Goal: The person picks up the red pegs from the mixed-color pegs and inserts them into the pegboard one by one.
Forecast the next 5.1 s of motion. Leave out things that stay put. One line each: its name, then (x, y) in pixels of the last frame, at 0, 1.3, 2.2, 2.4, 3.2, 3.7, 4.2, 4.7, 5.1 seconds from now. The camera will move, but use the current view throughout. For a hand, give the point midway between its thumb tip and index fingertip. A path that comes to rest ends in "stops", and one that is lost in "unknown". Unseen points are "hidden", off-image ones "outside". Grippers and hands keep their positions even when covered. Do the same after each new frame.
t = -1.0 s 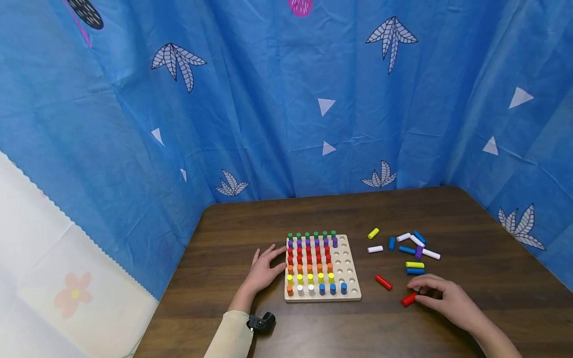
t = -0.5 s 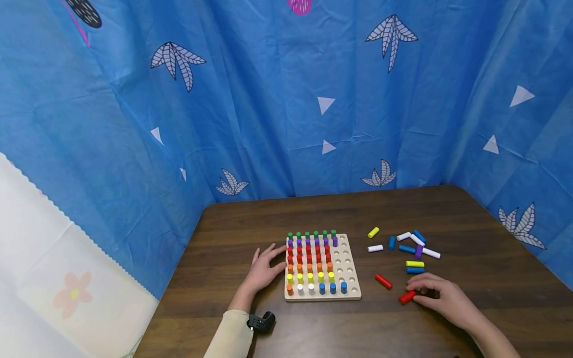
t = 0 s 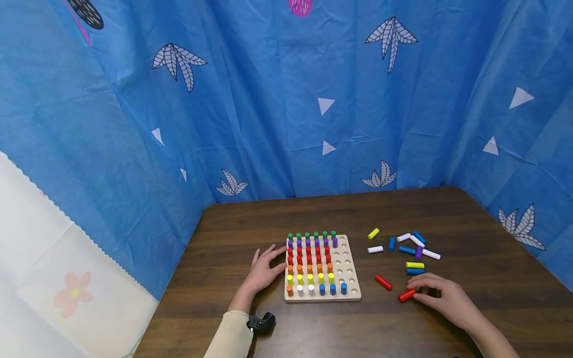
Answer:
red peg: (406, 295) (396, 265) (371, 253) (364, 251) (346, 246) (338, 248) stops
right hand: (412, 295) (398, 263) (372, 251) (366, 249) (346, 244) (337, 247) (335, 249) (335, 250) (340, 249)

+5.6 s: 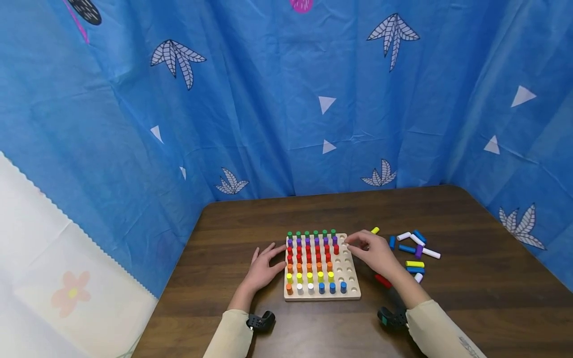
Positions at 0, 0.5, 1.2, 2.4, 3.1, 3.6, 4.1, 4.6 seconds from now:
red peg: (382, 280) (382, 280) (382, 280) (380, 278) (377, 277) (374, 267) (369, 255) (358, 246)
right hand: (348, 248) (365, 255) (380, 268) (379, 280) (377, 279) (374, 270) (370, 258) (360, 247)

